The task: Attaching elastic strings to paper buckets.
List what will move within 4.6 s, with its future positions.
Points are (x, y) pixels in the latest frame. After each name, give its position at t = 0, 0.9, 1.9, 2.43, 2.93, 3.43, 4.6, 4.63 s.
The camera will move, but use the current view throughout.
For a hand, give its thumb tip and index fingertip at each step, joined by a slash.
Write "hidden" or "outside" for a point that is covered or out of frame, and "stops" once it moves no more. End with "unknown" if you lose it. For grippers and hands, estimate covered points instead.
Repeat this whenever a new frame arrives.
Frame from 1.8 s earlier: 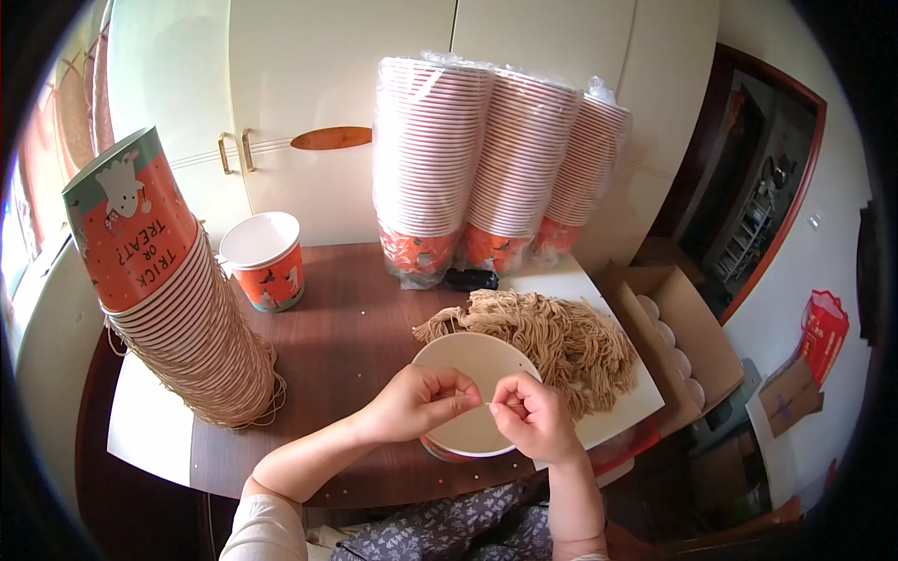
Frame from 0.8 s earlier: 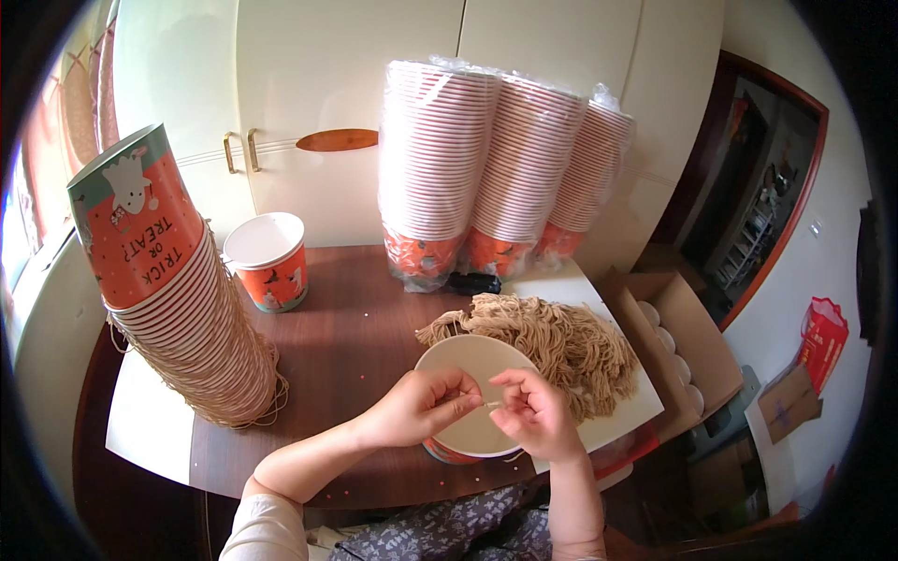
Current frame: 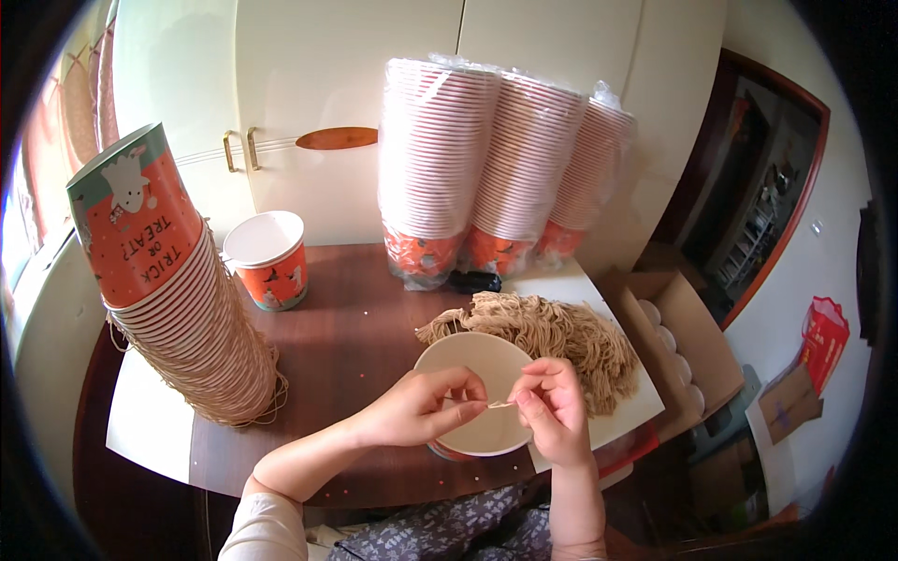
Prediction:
tan elastic string: (500, 404) (477, 384) (466, 372) (468, 351) (493, 332) (548, 302) (556, 313) (557, 314)
left hand: (476, 410)/(474, 404) (468, 406)/(459, 394) (459, 389)/(455, 384) (436, 395)/(433, 382) (435, 411)/(434, 400) (432, 417)/(427, 408) stops
right hand: (521, 395)/(522, 368) (477, 339)/(494, 281) (447, 307)/(453, 268) (464, 297)/(472, 266) (498, 271)/(502, 246) (610, 195)/(608, 181) (621, 207)/(617, 190) (622, 212)/(618, 195)

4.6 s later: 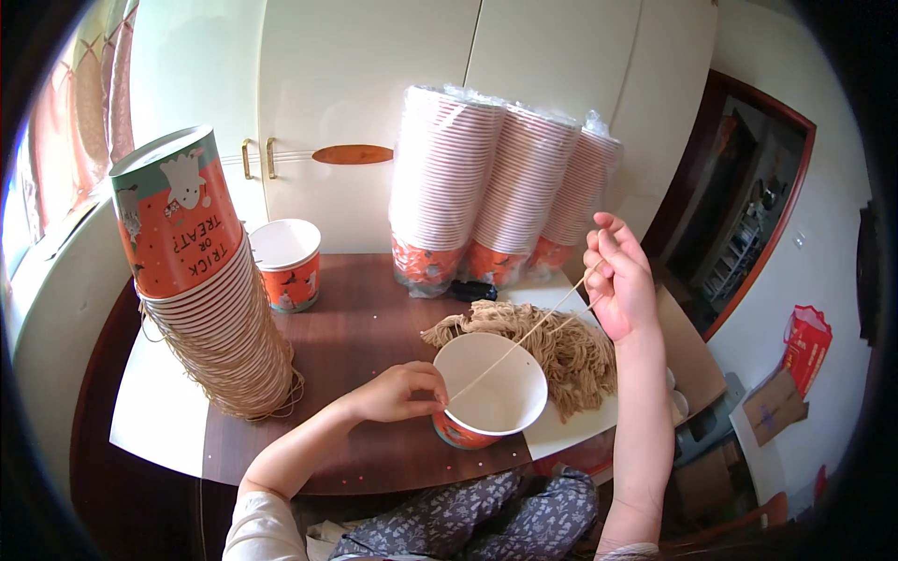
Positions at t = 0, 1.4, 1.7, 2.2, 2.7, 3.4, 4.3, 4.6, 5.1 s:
orange Halloween paper bucket: (485, 391) (450, 375) (479, 379) (501, 385) (503, 384) (500, 388) (498, 385) stops
tan elastic string: (550, 313) (532, 347) (522, 360) (535, 395) (531, 397) (541, 419) (543, 413) stops
left hand: (439, 409)/(440, 402) (412, 369)/(400, 347) (427, 372)/(427, 334) (450, 383)/(461, 342) (451, 385)/(469, 341) stops
right hand: (603, 232)/(600, 217) (591, 355)/(581, 331) (544, 374)/(544, 349) (492, 416)/(483, 410) (494, 424)/(492, 415) (483, 436)/(482, 429) (487, 440)/(489, 432) (492, 435)/(492, 428) (503, 445)/(494, 435)

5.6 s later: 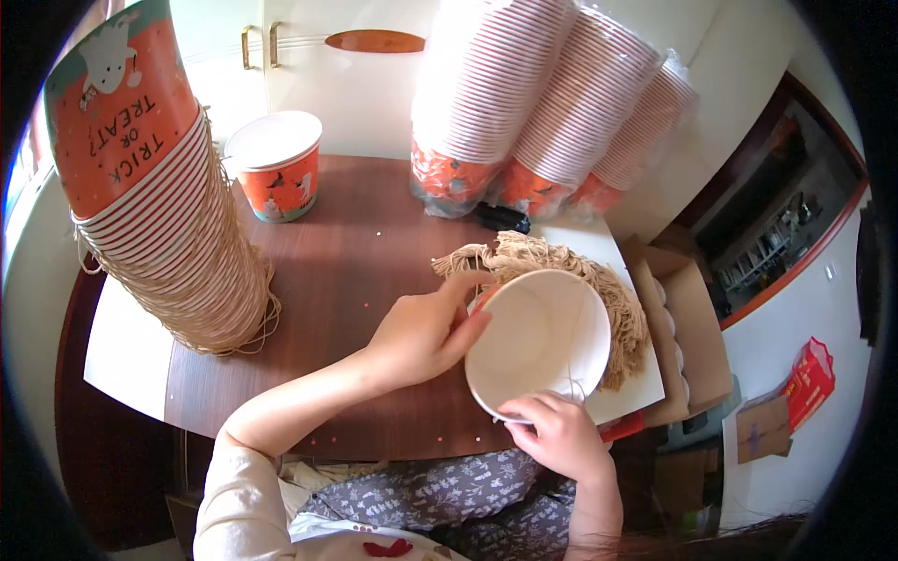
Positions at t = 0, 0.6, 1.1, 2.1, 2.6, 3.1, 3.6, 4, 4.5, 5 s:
orange Halloween paper bucket: (537, 345) (546, 315) (552, 321) (487, 330) stops
tan elastic string: (572, 387) (563, 353) (525, 349) (496, 347) (477, 313) (477, 337) (483, 339) (490, 351) (448, 374) (471, 362)
left hand: (477, 323)/(480, 281) (500, 379)/(500, 365) (476, 367)/(477, 361) (433, 365)/(436, 378) (445, 300)/(466, 293) (460, 346)/(473, 339) (471, 358)/(475, 350) (462, 348)/(461, 347) (462, 345)/(458, 347) (460, 362)/(459, 355)
right hand: (512, 422)/(510, 409) (510, 372)/(517, 353) (539, 348)/(547, 319) (485, 345)/(487, 307) (511, 341)/(494, 303) (503, 333)/(487, 297) (484, 354)/(478, 314) (512, 361)/(520, 351) (428, 410)/(426, 401) (479, 376)/(482, 362)

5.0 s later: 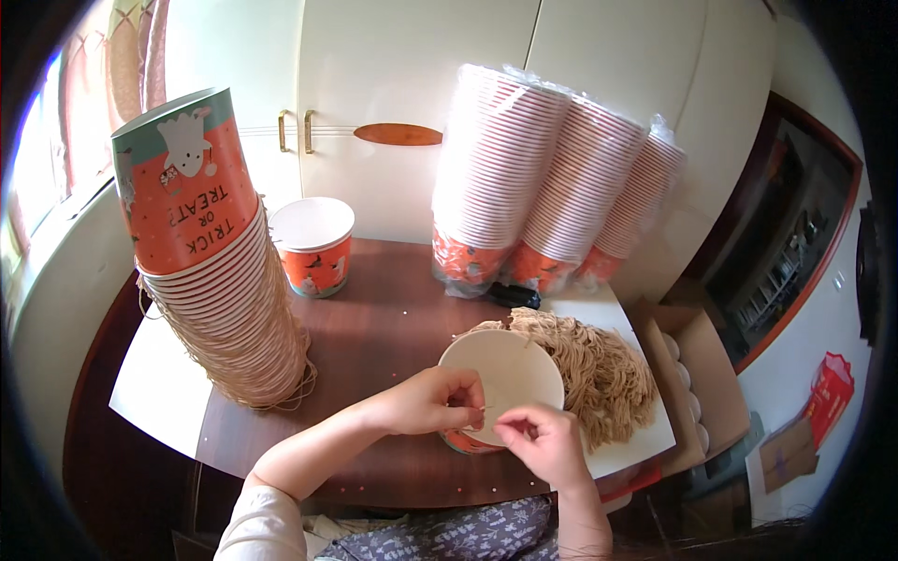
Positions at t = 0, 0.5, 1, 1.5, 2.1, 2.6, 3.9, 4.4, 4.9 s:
tan elastic string: (487, 418) (476, 433) (480, 423) (479, 420) (481, 417) (484, 420) (480, 422) (491, 415) (491, 415)
left hand: (477, 418)/(476, 413) (480, 417)/(477, 407) (473, 438)/(455, 428) (465, 427)/(459, 419) (473, 420)/(473, 411) (483, 425)/(480, 412) (485, 408)/(475, 397) stops

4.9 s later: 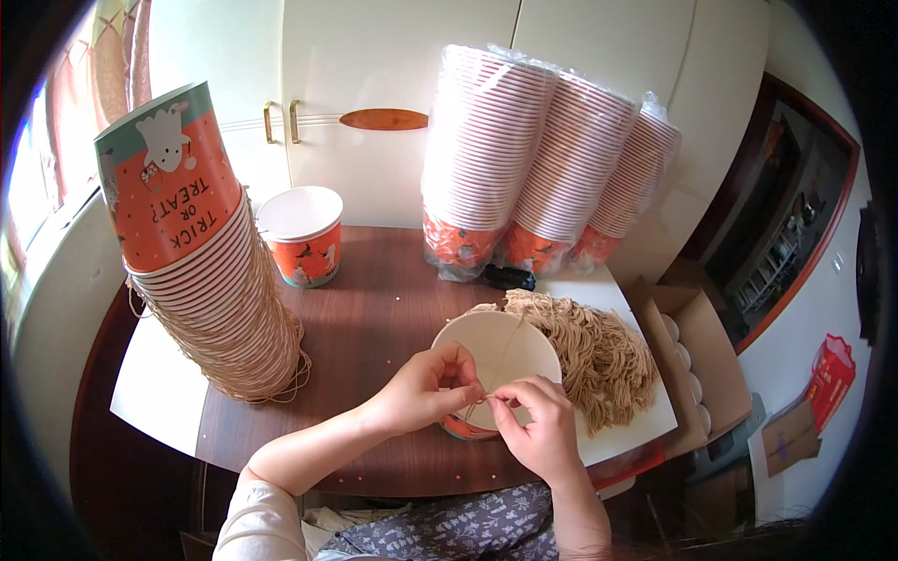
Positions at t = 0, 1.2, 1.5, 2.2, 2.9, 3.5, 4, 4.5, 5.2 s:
left hand: (478, 392)/(470, 383) (475, 422)/(479, 408) (490, 410)/(488, 407) (485, 403)/(483, 400) (485, 403)/(478, 398) (480, 400)/(485, 395) stops
right hand: (492, 404)/(501, 397) (499, 393)/(505, 391) (499, 394)/(503, 392) (500, 393)/(503, 393) (499, 395)/(502, 394) (501, 396)/(501, 392) (502, 394)/(505, 390) (505, 391)/(508, 388) (509, 392)/(509, 390)

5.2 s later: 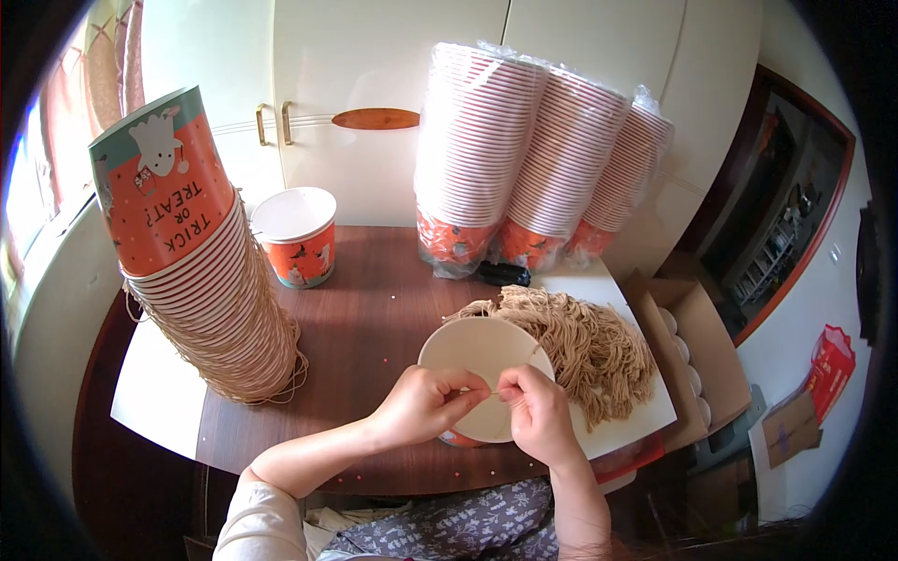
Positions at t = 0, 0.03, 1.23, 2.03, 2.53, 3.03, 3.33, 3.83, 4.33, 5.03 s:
orange Halloween paper bucket: (485, 380) (485, 380) (485, 380) (485, 380) (502, 392) (503, 394) (498, 387) (499, 387) (494, 341) hidden
tan elastic string: (494, 391) (494, 391) (495, 383) (492, 387) (543, 366) (553, 366) (560, 367) (532, 435) (494, 454) (234, 165)
left hand: (477, 393)/(484, 389) (477, 393)/(483, 389) (475, 390)/(474, 390) (483, 403)/(480, 390) (457, 409)/(453, 402) (445, 425)/(445, 415) (444, 422)/(449, 409) (457, 364)/(446, 347) (419, 304)/(403, 316) (41, 205)/(23, 245)
right hand: (506, 389)/(506, 387) (507, 388)/(506, 386) (507, 383)/(518, 367) (501, 386)/(512, 378) (589, 344)/(604, 338) (605, 338)/(618, 335) (614, 340)/(625, 336) (554, 454)/(560, 421) (504, 475)/(503, 455) (253, 313)/(198, 286)

